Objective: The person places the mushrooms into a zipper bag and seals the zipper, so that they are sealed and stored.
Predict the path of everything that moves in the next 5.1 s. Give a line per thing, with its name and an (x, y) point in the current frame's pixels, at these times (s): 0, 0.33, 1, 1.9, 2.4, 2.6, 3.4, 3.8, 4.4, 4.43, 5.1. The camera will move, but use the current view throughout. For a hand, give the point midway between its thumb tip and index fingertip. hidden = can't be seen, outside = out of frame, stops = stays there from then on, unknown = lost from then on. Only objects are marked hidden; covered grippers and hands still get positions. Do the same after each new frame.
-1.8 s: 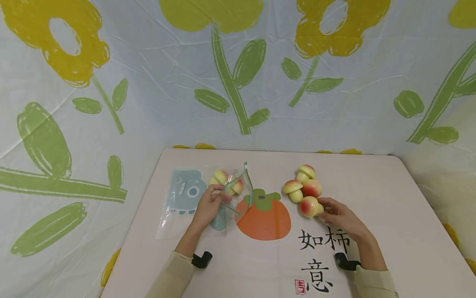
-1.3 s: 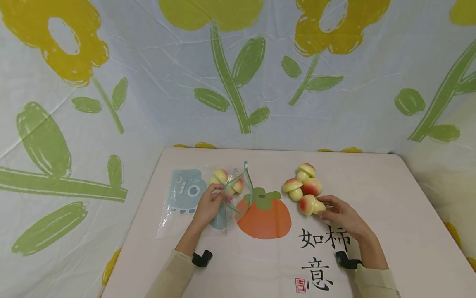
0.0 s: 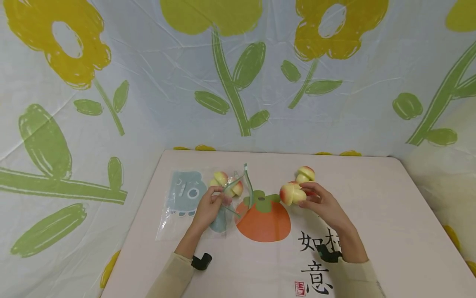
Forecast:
yellow toy mushroom with red cap: (292, 195) (280, 187) (252, 187) (242, 191) (242, 191) (242, 190) (236, 183) stops
right hand: (302, 196) (288, 188) (262, 187) (250, 190) (248, 192) (248, 192) (249, 190) (247, 190) (254, 187) (254, 186) (275, 183)

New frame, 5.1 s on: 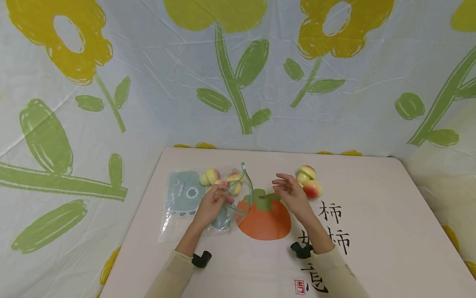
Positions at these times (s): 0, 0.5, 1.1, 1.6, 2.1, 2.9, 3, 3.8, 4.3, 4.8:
yellow toy mushroom with red cap: (313, 190) (313, 190) (313, 190) (313, 190) (313, 190) (312, 190) (312, 190) (315, 189) (317, 187) (301, 183)
right hand: (277, 182) (294, 180) (316, 177) (324, 177) (324, 179) (318, 183) (317, 184) (321, 184) (322, 183) (305, 180)

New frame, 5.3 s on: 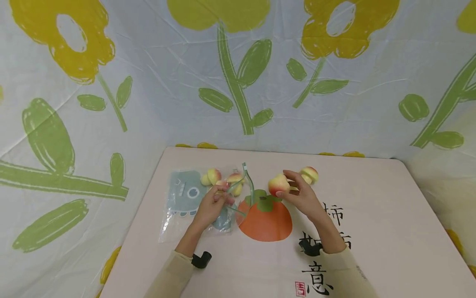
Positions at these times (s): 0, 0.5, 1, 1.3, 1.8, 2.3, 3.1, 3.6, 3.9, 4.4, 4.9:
yellow toy mushroom with red cap: (279, 185) (262, 185) (248, 191) (248, 192) (248, 195) (245, 193) (242, 186) stops
right hand: (282, 183) (265, 183) (251, 188) (249, 190) (253, 191) (253, 191) (254, 190) (253, 188) (252, 190) stops

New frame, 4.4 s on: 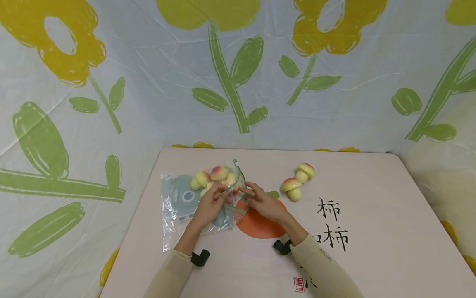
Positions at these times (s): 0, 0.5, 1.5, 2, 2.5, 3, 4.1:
right hand: (247, 192) (248, 192) (262, 188) (280, 179) (296, 173) (315, 159) (311, 165)

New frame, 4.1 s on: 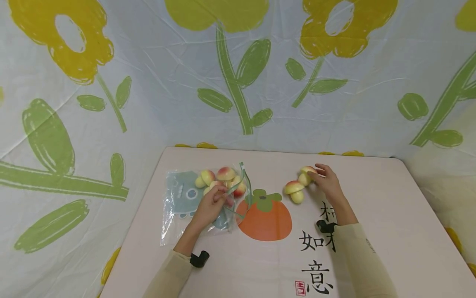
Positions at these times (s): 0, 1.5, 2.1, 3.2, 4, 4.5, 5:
yellow toy mushroom with red cap: (307, 175) (307, 171) (285, 173) (253, 189) (244, 195) (240, 197) (239, 197)
yellow toy mushroom with red cap: (205, 179) (205, 179) (205, 179) (205, 179) (200, 179) (195, 181) (194, 181)
right hand: (315, 168) (315, 165) (292, 168) (256, 182) (248, 189) stops

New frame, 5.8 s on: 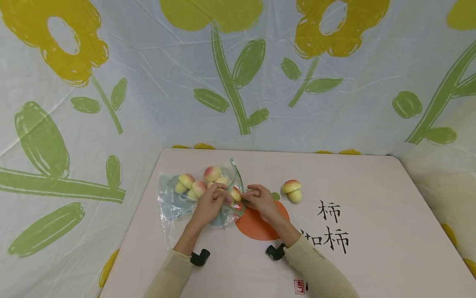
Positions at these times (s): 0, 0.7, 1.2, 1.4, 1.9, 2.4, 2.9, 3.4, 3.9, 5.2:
right hand: (246, 192) (246, 196) (247, 197) (249, 197) (261, 194) (280, 189) (298, 185) (306, 185) (302, 186) (298, 188)

